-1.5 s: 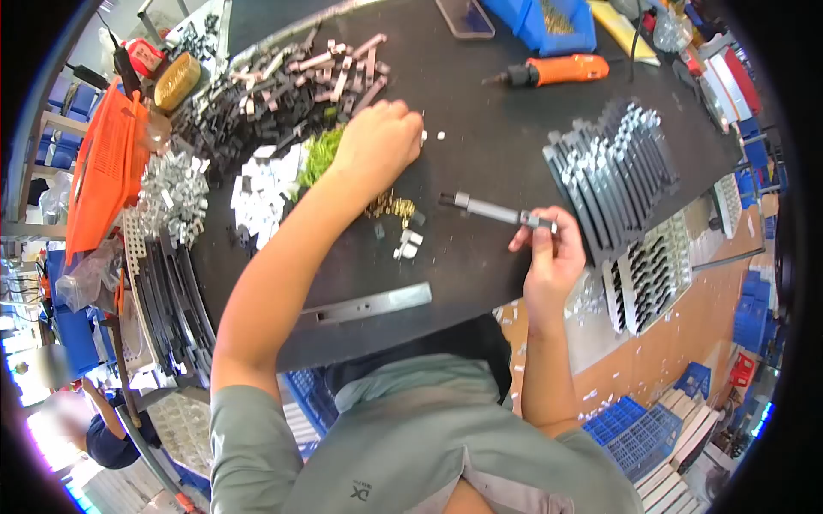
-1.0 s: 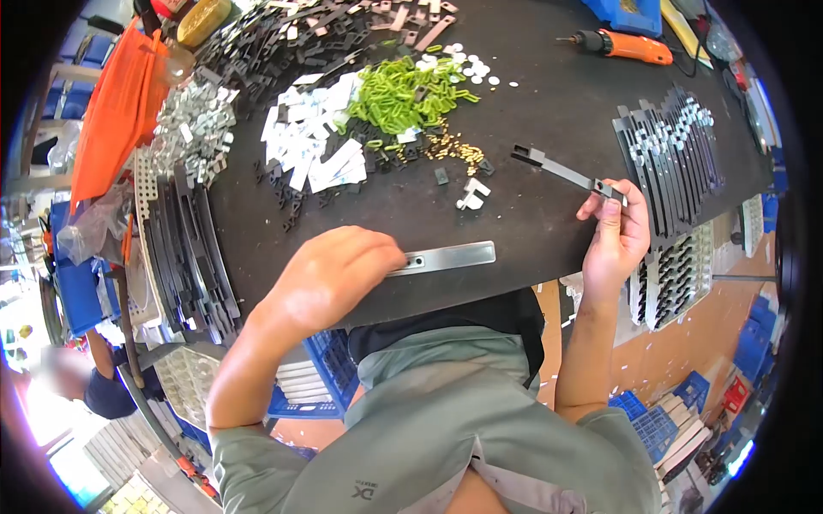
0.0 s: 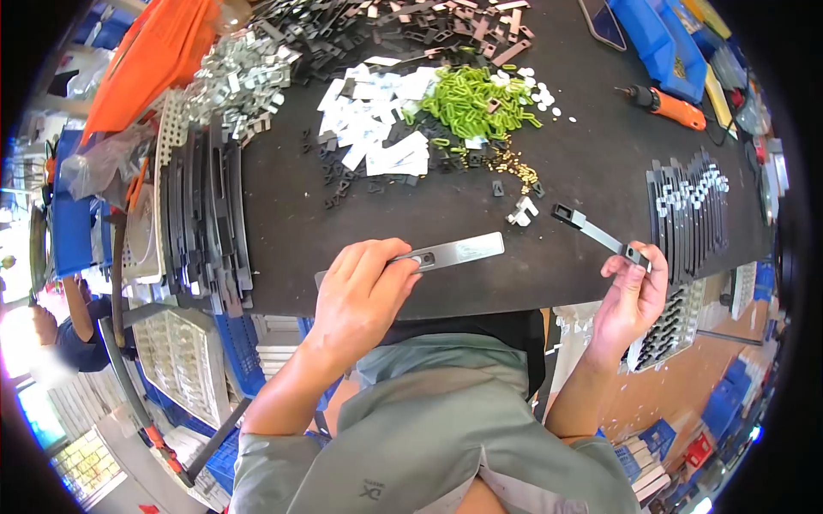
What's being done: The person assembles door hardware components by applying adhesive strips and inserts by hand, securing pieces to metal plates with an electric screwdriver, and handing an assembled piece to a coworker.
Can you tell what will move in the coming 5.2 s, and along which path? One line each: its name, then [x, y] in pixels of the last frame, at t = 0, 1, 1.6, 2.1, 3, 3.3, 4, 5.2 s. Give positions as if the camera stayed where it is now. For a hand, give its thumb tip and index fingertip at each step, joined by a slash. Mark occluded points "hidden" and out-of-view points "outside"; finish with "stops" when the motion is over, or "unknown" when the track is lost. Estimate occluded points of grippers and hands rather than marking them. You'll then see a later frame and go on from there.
narrow metal slide bar with black end fittings: [602, 236] [610, 215] [604, 217] [607, 216] [616, 207] [614, 206] [620, 205] [593, 246]
long dark metal handle plate: [417, 261] [452, 104] [625, 95] [619, 74] stops
long dark metal handle plate: hidden hidden hidden hidden [446, 261] [443, 261] [443, 261] [421, 231]
left hand: [408, 276]/[409, 264] [449, 134]/[439, 111] [647, 86]/[639, 78] [301, 193]/[295, 183] [444, 288]/[450, 270] [464, 220]/[467, 201] [546, 122]/[540, 113] [417, 247]/[417, 241]
right hand: [639, 264]/[643, 245] [637, 237]/[638, 228] [632, 237]/[635, 228] [637, 237]/[635, 227] [645, 240]/[648, 226] [642, 236]/[645, 221] [648, 234]/[647, 220] [634, 259]/[633, 246]

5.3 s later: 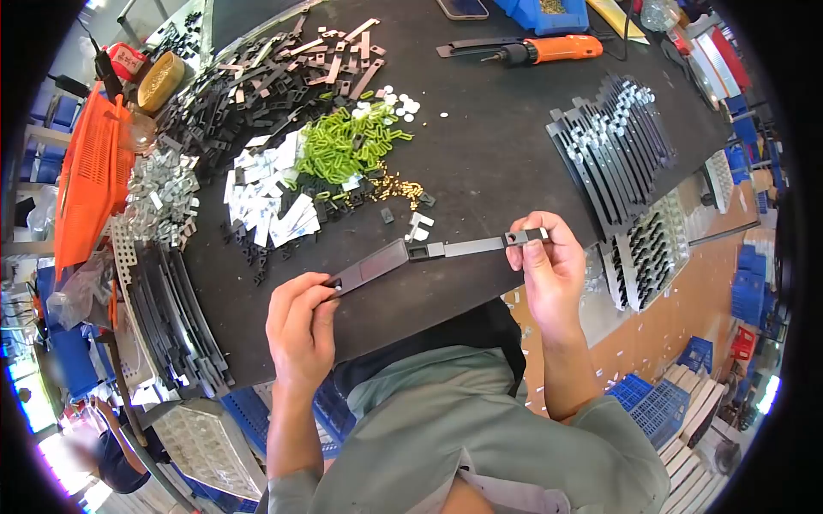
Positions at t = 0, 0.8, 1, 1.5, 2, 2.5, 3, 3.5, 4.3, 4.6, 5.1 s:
narrow metal slide bar with black end fittings: [478, 245] [454, 270] [452, 277] [449, 281] hidden hidden hidden hidden hidden hidden hidden
long dark metal handle plate: [337, 283] [344, 300] [345, 304] [364, 303] [421, 306] [438, 324] [392, 291] [370, 304] stops
small black adhesive strip with white backing: hidden hidden hidden hidden hidden hidden [252, 243] [370, 295] hidden hidden hidden
right hand: [530, 237]/[526, 224] [503, 253]/[498, 244] [499, 259]/[494, 250] [473, 275]/[467, 262] [473, 303]/[471, 290] [475, 360]/[479, 331] [447, 271]/[440, 252] [388, 303]/[382, 296] [396, 337]/[400, 336] [406, 336]/[406, 343] [400, 342]/[404, 349]

